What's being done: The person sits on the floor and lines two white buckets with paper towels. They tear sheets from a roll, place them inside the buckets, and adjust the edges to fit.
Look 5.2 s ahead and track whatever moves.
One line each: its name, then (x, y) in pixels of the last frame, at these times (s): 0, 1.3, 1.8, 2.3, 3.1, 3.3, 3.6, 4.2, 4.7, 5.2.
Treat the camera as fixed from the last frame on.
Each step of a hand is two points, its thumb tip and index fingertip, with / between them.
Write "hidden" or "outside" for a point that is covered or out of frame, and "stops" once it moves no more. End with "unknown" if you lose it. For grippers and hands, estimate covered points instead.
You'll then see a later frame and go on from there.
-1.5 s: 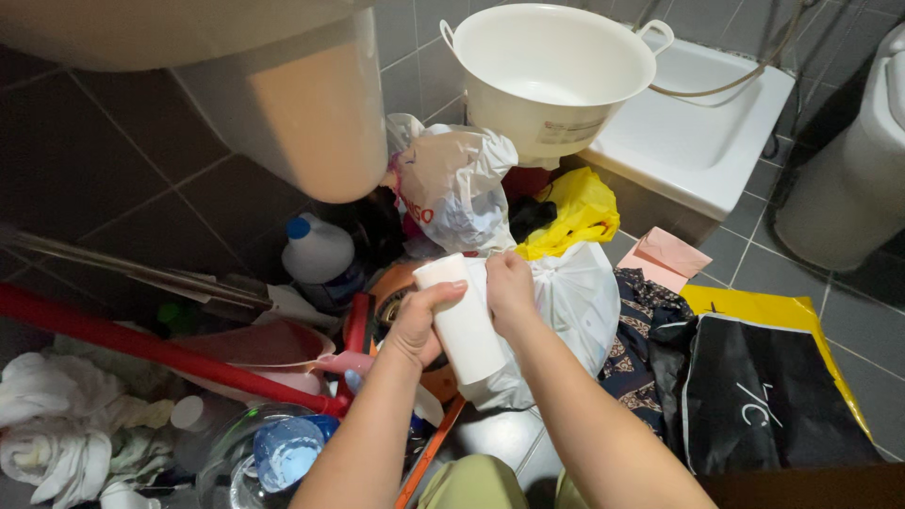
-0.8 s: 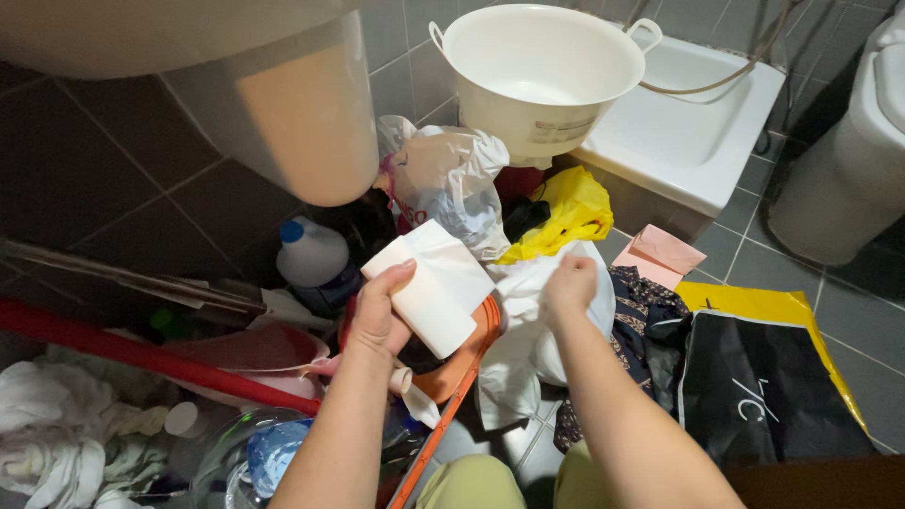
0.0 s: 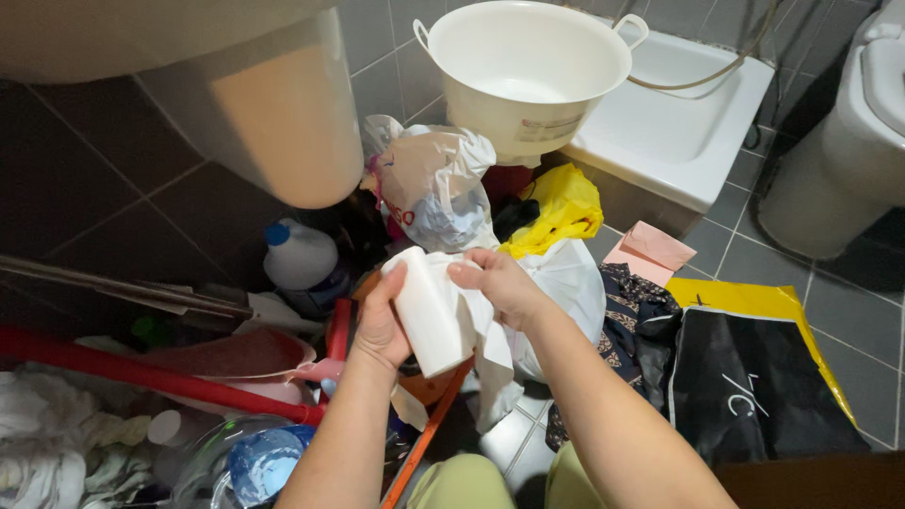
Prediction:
roll of white plastic bags: (427, 312) (405, 313) (419, 305) (415, 292) (398, 307) (411, 304) (426, 311) (431, 332) (443, 330) (448, 289)
white plastic bag sheet: (491, 346) (534, 281) (493, 336) (513, 284) (513, 335) (502, 313) (499, 307) (508, 341) (496, 345) (502, 323)
left hand: (399, 266)/(428, 261) (401, 277)/(429, 271) (400, 261)/(432, 257) (393, 270)/(424, 258) (382, 272)/(418, 268) (385, 273)/(421, 266) (414, 286)/(431, 271) (432, 291)/(439, 276) (443, 295)/(447, 276) (417, 262)/(416, 250)
right hand: (452, 271)/(448, 270) (614, 207)/(625, 214) (443, 280)/(450, 265) (541, 213)/(520, 215) (485, 280)/(481, 278) (508, 245)/(503, 246) (499, 253)/(509, 247) (466, 275)/(469, 282) (455, 276)/(473, 282) (523, 246)/(532, 254)

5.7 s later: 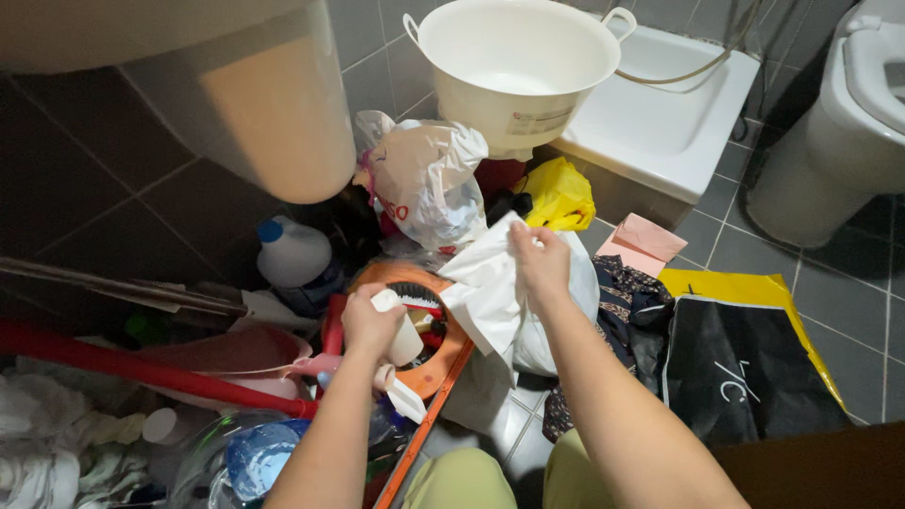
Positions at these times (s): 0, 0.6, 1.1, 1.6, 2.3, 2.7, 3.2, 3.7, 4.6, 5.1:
white plastic bag sheet: (488, 290) (460, 288) (378, 196) (380, 113) (78, 141) hidden hidden hidden hidden hidden
left hand: (400, 308)/(381, 289) (474, 296)/(444, 235) (390, 171)/(392, 166) (393, 173)/(388, 162) unknown
right hand: (516, 226)/(520, 237) (462, 209)/(458, 226) (400, 226)/(408, 163) (375, 59)/(379, 74) (469, 242)/(431, 258) unknown

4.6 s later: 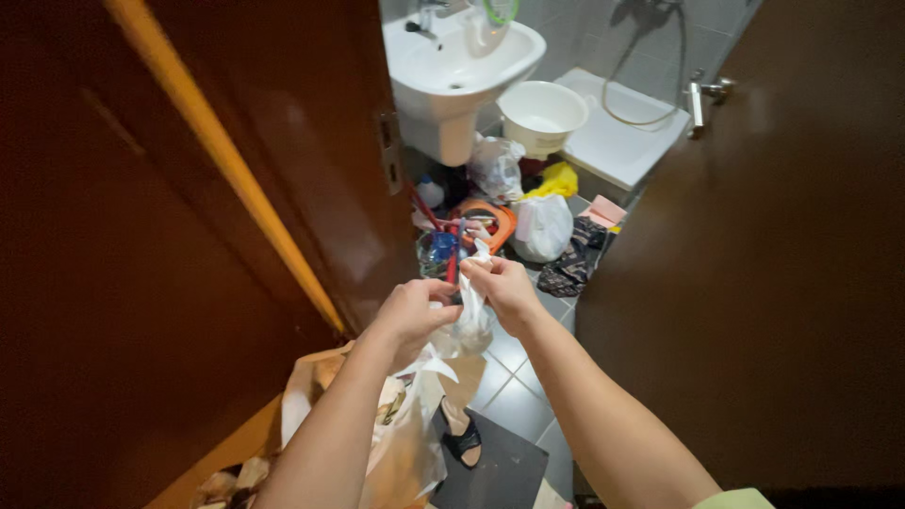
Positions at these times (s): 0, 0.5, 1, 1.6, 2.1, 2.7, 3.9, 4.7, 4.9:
white plastic bag sheet: (470, 311) (385, 361) (258, 473) outside outside outside outside outside outside
left hand: (460, 314)/(456, 291) (356, 331)/(360, 333) (203, 411)/(215, 409) (119, 461)/(135, 460) outside outside outside outside outside
right hand: (466, 264)/(466, 271) (397, 308)/(394, 317) (285, 383)/(295, 400) (156, 479)/(186, 462) (134, 506)/(144, 492) outside outside outside outside

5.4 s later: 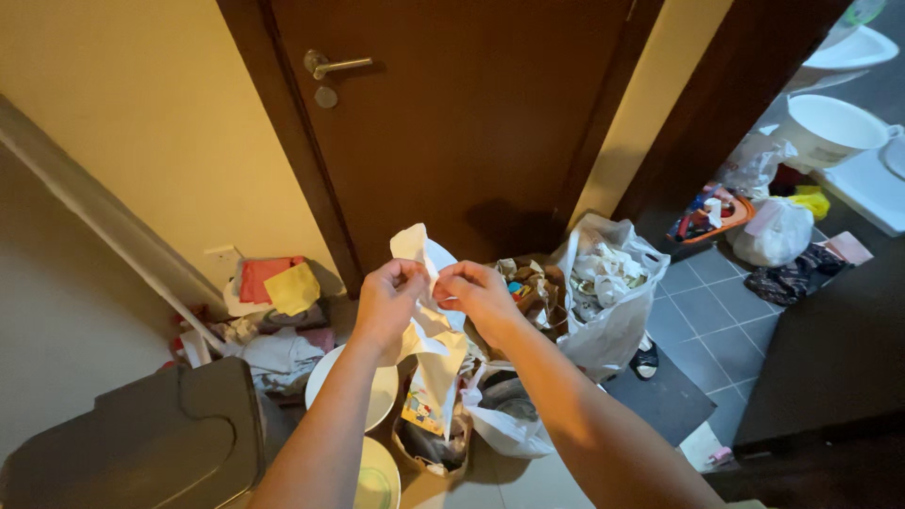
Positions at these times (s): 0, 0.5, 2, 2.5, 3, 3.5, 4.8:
white plastic bag sheet: (431, 314) (413, 323) (407, 286) (405, 292) (416, 300) (411, 311) (400, 320)
left hand: (421, 276)/(424, 277) (404, 283)/(406, 275) (392, 290)/(389, 293) (384, 288)/(387, 296) (391, 304)/(395, 269) (391, 295)/(396, 277) (390, 303)/(388, 298)
right hand: (446, 277)/(442, 278) (434, 287)/(430, 287) (470, 260)/(472, 263) (404, 286)/(403, 287) (410, 281)/(408, 290) (412, 284)/(406, 286) (410, 300)/(409, 299)

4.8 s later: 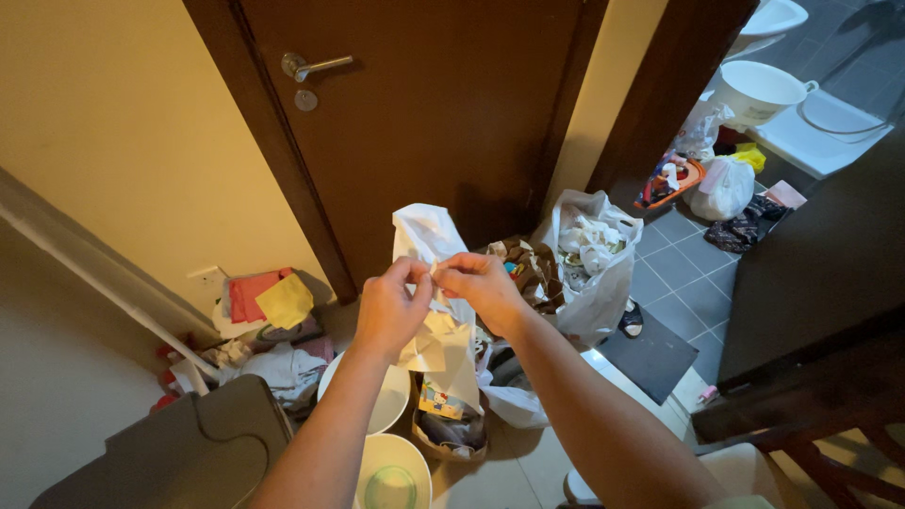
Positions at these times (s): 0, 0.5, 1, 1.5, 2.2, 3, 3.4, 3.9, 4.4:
white plastic bag sheet: (436, 294) (433, 299) (431, 319) (493, 291) (532, 325) (477, 334) (472, 344) (461, 362) (458, 379)
left hand: (428, 277)/(423, 274) (381, 274)/(374, 276) (373, 278)/(365, 281) (472, 304)/(474, 298) (515, 292)/(505, 282) (468, 301)/(468, 304) (455, 311)/(455, 314) (445, 321)/(448, 324) (434, 328)/(438, 331)
right hand: (440, 274)/(437, 275) (483, 253)/(488, 261) (451, 279)/(456, 284) (544, 252)/(542, 247) (535, 303)/(543, 305) (498, 308)/(499, 313) (485, 317)/(482, 314) (467, 328)/(469, 330) (458, 336)/(463, 343)

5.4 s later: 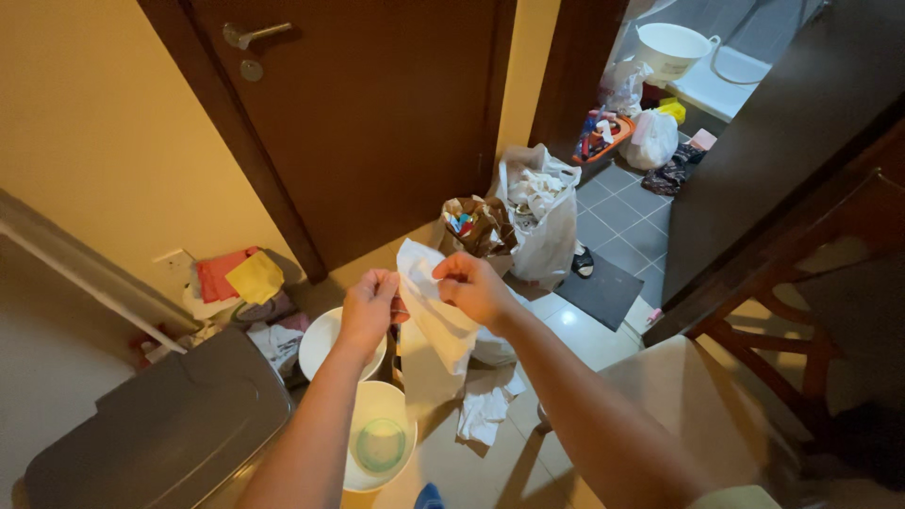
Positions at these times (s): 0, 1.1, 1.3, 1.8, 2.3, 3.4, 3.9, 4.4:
white plastic bag sheet: (434, 318) (432, 362) (398, 353) (346, 381) (342, 411) (347, 403) (354, 442) (365, 444)
left hand: (394, 275)/(400, 284) (390, 324)/(395, 328) (341, 326)/(344, 329) (311, 371)/(303, 367) (272, 391)/(273, 379) (312, 432)/(312, 378) (309, 449)/(316, 413) (306, 482)/(307, 448)
right hand: (438, 287)/(434, 278) (426, 339)/(420, 317) (414, 336)/(407, 318) (359, 347)/(357, 349) (386, 374)/(390, 372) (335, 433)/(327, 425) (364, 403)/(373, 369) (397, 389)/(402, 375)

